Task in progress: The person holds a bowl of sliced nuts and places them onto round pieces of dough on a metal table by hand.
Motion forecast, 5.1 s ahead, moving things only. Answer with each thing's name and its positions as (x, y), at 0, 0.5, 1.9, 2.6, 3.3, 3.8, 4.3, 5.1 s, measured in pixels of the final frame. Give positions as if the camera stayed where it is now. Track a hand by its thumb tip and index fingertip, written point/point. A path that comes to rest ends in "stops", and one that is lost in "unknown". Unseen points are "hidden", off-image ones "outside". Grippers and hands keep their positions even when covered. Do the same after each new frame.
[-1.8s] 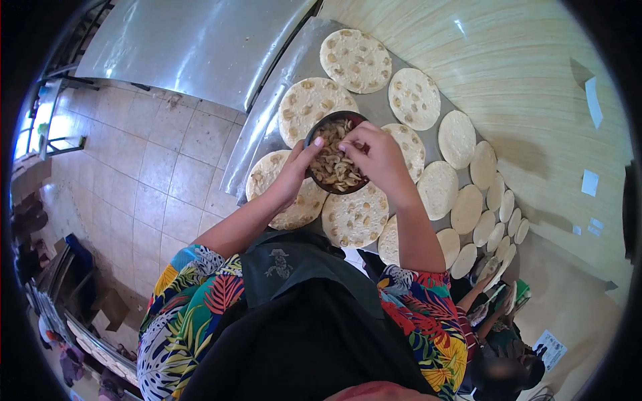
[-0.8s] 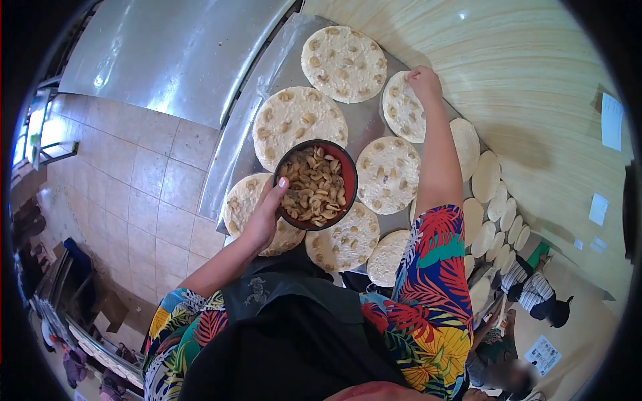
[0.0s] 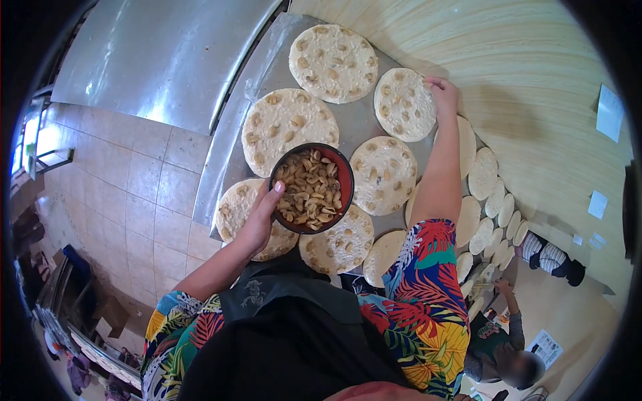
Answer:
black and red bowl of slices: (312, 188) hidden (292, 248) (301, 233) (295, 207) (297, 203) (304, 206) (308, 229)
right hand: (431, 82)/(429, 77) (415, 75)/(413, 70) (307, 234)/(310, 231) (396, 206)/(400, 190) (409, 130)/(410, 127) (424, 132)/(423, 124) (422, 121)/(421, 118) (322, 231)/(321, 223)

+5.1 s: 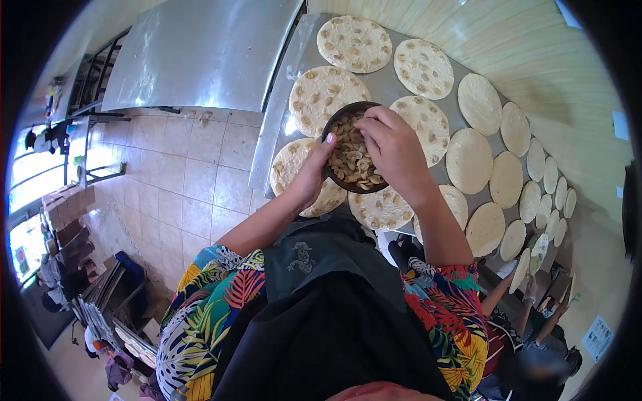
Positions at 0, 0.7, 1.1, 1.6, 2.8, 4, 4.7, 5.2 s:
black and red bowl of slices: (355, 150) (324, 158) (333, 160) (347, 158) (348, 143) (347, 143) (366, 203) (389, 251)
left hand: (327, 133)/(346, 133) (304, 140)/(329, 139) (301, 142)/(325, 140) (313, 146)/(331, 141) (316, 134)/(329, 136) (315, 134)/(329, 135) (355, 198)/(360, 185) (391, 241)/(387, 229)
right hand: (364, 137)/(361, 128) (326, 157)/(329, 148) (332, 158)/(332, 147) (378, 133)/(372, 125) (458, 68)/(458, 65) (450, 57)/(449, 55) (373, 215)/(381, 205) (399, 249)/(406, 242)

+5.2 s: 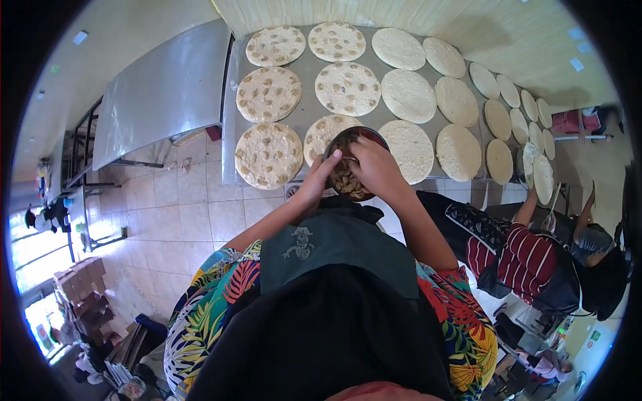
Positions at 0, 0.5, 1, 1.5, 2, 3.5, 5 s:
black and red bowl of slices: (347, 170) (372, 170) (319, 167) (326, 168) (334, 169) hidden (316, 174)
left hand: (335, 150)/(341, 156) (351, 162)/(361, 164) (291, 172)/(302, 164) unknown
right hand: (352, 161)/(355, 152) (403, 147)/(399, 142) (417, 126)/(417, 124) (403, 122)/(402, 121) (427, 127)/(420, 131) (420, 178)/(419, 174) (325, 171)/(324, 162)

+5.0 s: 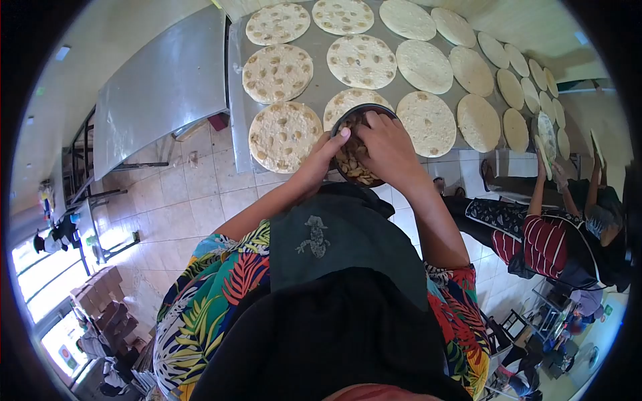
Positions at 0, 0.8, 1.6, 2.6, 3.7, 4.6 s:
black and red bowl of slices: (354, 150) (356, 145) (371, 141) (417, 138) (392, 143) hidden
left hand: (344, 129)/(349, 136) (340, 125)/(354, 134) (351, 121)/(363, 126) (396, 129)/(401, 129) (363, 143)/(371, 134) unknown
right hand: (363, 146)/(362, 137) (366, 141)/(366, 138) (383, 130)/(382, 125) (434, 112)/(423, 110) (456, 105)/(448, 100) (426, 106)/(424, 106)

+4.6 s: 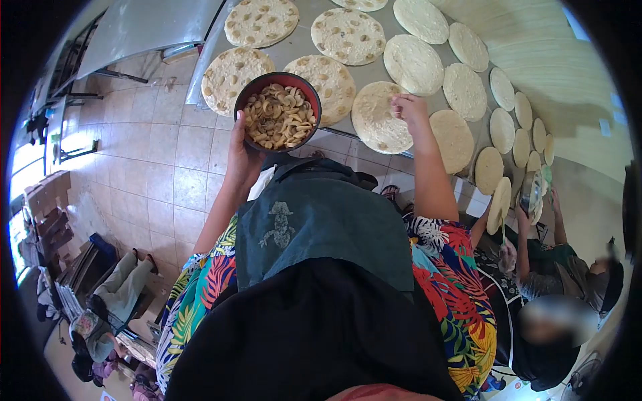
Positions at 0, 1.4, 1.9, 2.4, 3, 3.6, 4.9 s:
right hand: (393, 99)/(392, 98) (403, 112)/(402, 108) (380, 105)/(382, 105) (403, 116)/(400, 109) (413, 124)/(413, 117) (419, 105)/(419, 102) (418, 121)/(418, 117)

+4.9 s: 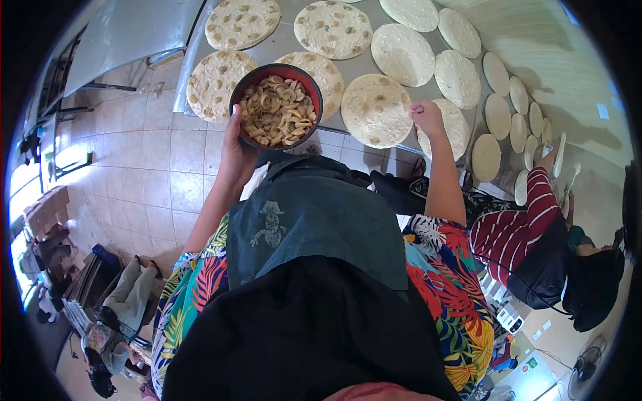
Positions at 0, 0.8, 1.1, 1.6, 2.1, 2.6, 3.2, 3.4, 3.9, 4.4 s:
black and red bowl of slices: (276, 107) (277, 110) (284, 110) (286, 127) (311, 132) (334, 131) (334, 114) (323, 112) (312, 116) (304, 118)
left hand: (233, 106)/(257, 98) (235, 108)/(260, 101) (242, 106)/(269, 103) (262, 118)/(280, 115) (277, 124)/(295, 120) (303, 117)/(318, 118) (302, 96)/(314, 97) (288, 98)/(303, 97) (278, 105)/(292, 103) (269, 110)/(286, 105)
right hand: (412, 112)/(411, 108) (412, 109)/(410, 106) (351, 82)/(349, 76) (287, 118)/(287, 103) (323, 118)/(317, 106) (360, 115)/(348, 101) (444, 147)/(443, 140) (421, 147)/(419, 142) (418, 134)/(418, 134) (399, 141)/(402, 136)

